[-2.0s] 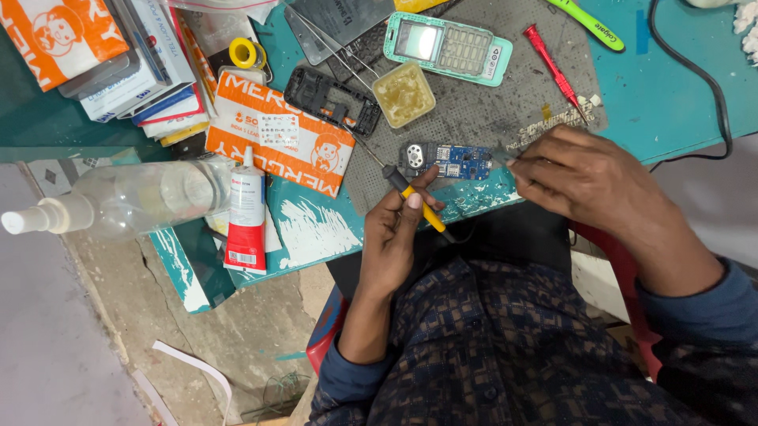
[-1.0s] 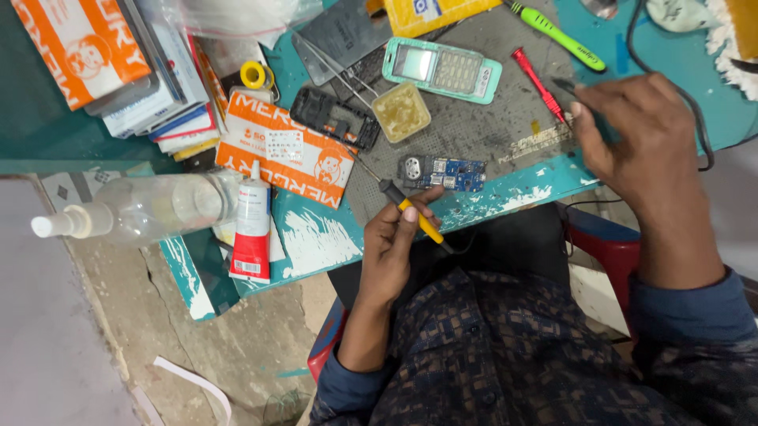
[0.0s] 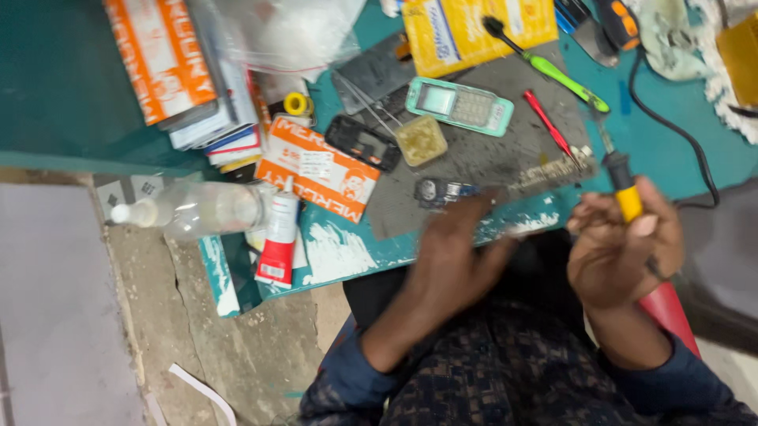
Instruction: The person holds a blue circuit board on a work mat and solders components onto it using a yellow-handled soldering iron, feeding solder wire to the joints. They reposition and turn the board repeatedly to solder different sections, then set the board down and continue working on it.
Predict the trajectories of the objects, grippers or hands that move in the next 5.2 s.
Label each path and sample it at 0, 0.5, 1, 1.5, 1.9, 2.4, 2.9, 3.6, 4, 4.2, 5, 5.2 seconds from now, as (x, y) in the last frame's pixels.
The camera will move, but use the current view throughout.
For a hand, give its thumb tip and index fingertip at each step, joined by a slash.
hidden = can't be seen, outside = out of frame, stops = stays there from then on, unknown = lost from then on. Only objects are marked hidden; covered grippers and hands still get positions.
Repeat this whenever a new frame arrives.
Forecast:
yellow-handled soldering iron: (625, 192) (634, 225) (627, 239) (622, 231) (566, 264) (553, 264) (550, 260) stops
blue phone circuit board: (448, 193) (476, 187) (503, 155) (492, 162) (486, 171) stops
left hand: (511, 233)/(497, 194) (465, 192)/(467, 185) (485, 186)/(501, 153) (475, 209)/(468, 178) (472, 232)/(459, 222) (474, 231)/(465, 226) (474, 230)/(465, 223) (470, 232)/(460, 224) stops
right hand: (645, 219)/(645, 191) (653, 230)/(643, 230) (645, 239)/(634, 254) (648, 236)/(617, 217) (544, 254)/(561, 244) (527, 253)/(541, 249) (525, 254)/(539, 245) stops

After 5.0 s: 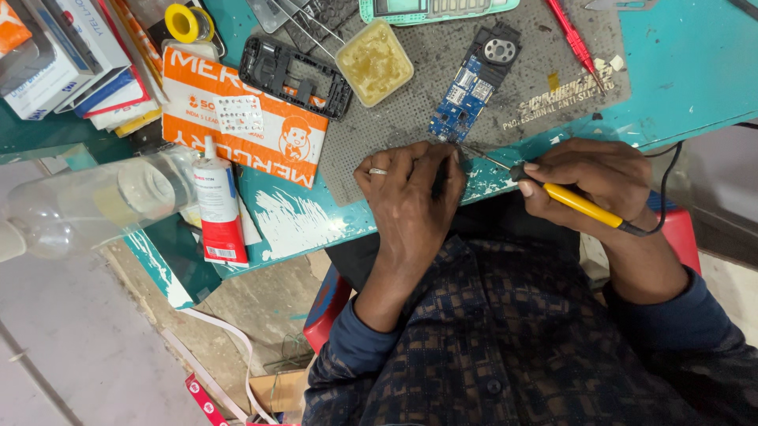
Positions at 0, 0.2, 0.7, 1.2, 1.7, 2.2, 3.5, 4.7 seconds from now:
yellow-handled soldering iron: (546, 187) (547, 188) (546, 189) (544, 190) (551, 200) (569, 207) (605, 261) (606, 265)
left hand: (454, 161)/(446, 147) (454, 160)/(446, 146) (455, 162)/(448, 148) (455, 162)/(445, 148) (462, 165)/(452, 150) (468, 173)/(458, 158) (475, 196)/(462, 186) unknown
right hand: (519, 180)/(535, 169) (517, 183)/(536, 169) (515, 183)/(536, 172) (514, 185)/(534, 173) (520, 188)/(541, 180) (536, 192)/(563, 189) (573, 251)/(585, 243) (576, 245)/(590, 239)

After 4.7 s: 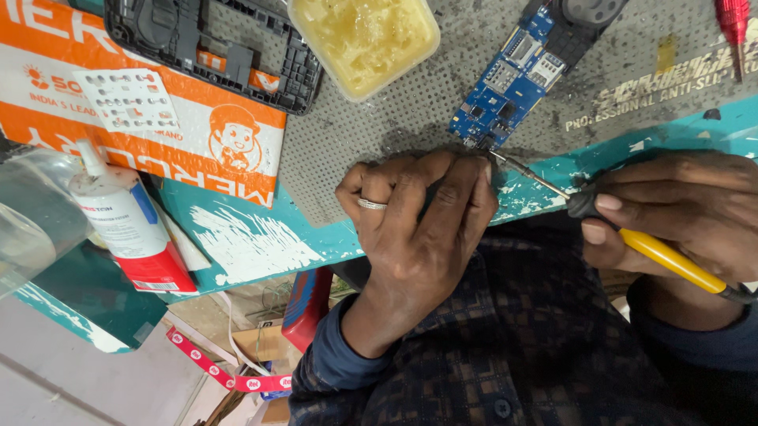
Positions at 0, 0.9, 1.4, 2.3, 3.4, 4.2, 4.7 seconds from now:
right hand: (589, 210)/(606, 202) (583, 237)/(593, 219) (584, 213)/(601, 204) (584, 212)/(603, 204) (589, 216)/(604, 202) (580, 211)/(597, 206) (581, 214)/(601, 203)

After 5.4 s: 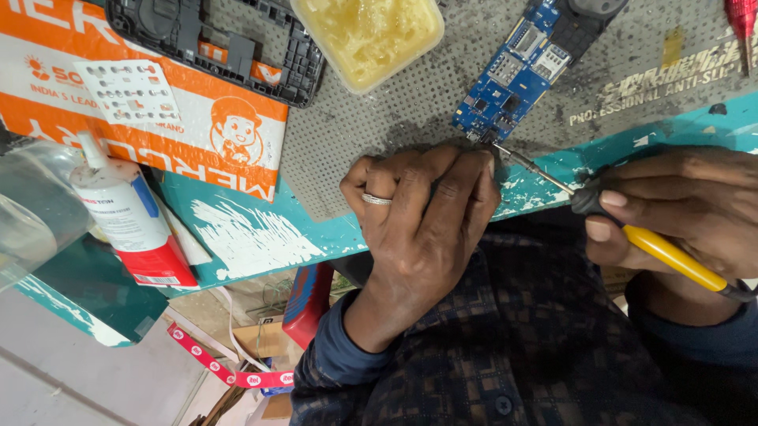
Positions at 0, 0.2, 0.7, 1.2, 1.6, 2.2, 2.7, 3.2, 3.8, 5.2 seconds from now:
blue phone circuit board: (534, 59) (534, 59) (534, 59) (534, 59) (534, 59) (531, 67) (536, 69) (542, 75) outside outside
left hand: (489, 166)/(477, 153) (490, 166)/(477, 152) (490, 165)/(476, 153) (490, 165)/(476, 153) (487, 164)/(474, 154) (474, 167)/(466, 152) (476, 163)/(468, 148) (476, 168)/(464, 153) (476, 177)/(463, 168) (479, 193)/(464, 189)

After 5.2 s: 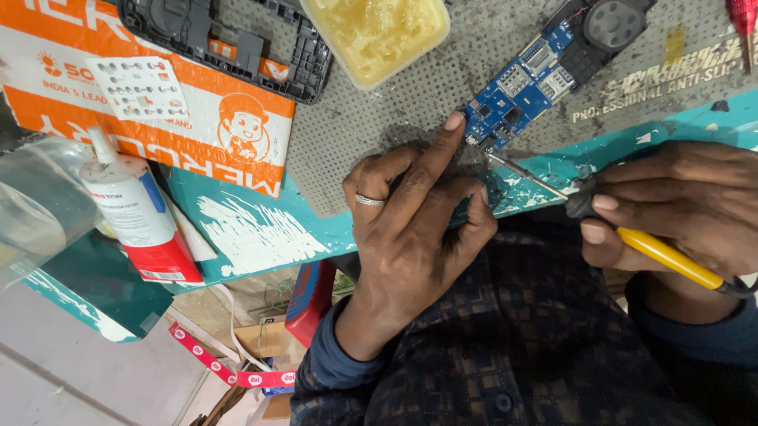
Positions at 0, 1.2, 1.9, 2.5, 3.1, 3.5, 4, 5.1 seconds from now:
yellow-handled soldering iron: (618, 231) (668, 43) (579, 45) (443, 107) (462, 158) (465, 171) (454, 187) (438, 187)
small metal scalpel blade: hidden hidden hidden hidden outside outside (604, 70) (539, 101)
left hand: (481, 191)/(465, 187) (416, 62)/(401, 48) (574, 47)/(568, 51) (444, 121)/(457, 111) (464, 168)/(466, 159) (471, 185)/(462, 174) (460, 196)/(442, 196) (434, 202)/(428, 198)
right hand: (582, 229)/(600, 220) (648, 9)/(655, 2) (533, 55)/(579, 26) (692, 102)/(705, 90) outside outside (609, 101)/(610, 89) (534, 147)/(529, 112)

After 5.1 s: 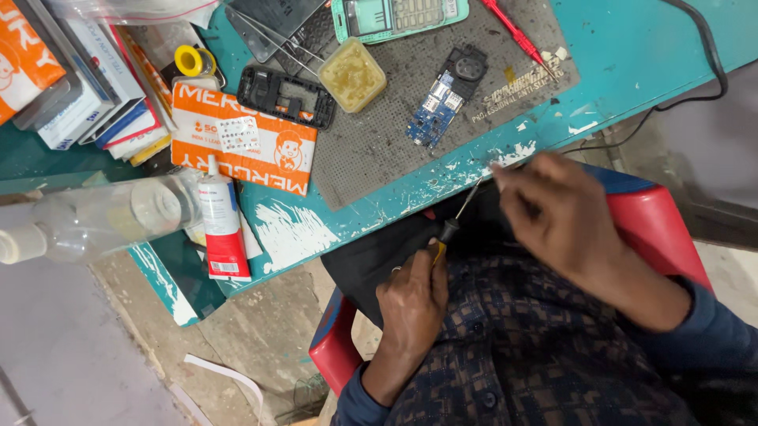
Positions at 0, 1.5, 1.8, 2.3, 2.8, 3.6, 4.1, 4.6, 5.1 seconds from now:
yellow-handled soldering iron: (441, 243) (431, 246) (433, 248) (433, 246) (433, 248) (431, 251) (460, 204) (546, 179) (550, 131)
small metal scalpel blade: (496, 164) (491, 167) (485, 175) (486, 169) (495, 157) (553, 63) outside stops
left hand: (439, 256)/(434, 252) (421, 247)/(430, 264) (435, 257)/(427, 243) (430, 256)/(425, 243) (433, 259)/(425, 246) (435, 259)/(432, 246) (470, 220)/(476, 198) (511, 205)/(502, 173) (392, 139)/(387, 140)
right hand: (502, 197)/(491, 173) (495, 205)/(483, 177) (497, 202)/(485, 179) (494, 202)/(485, 176) (495, 198)/(488, 173) (638, 53)/(639, 57) (518, 366)/(514, 336) (572, 199)/(568, 154) (577, 138)/(557, 106)

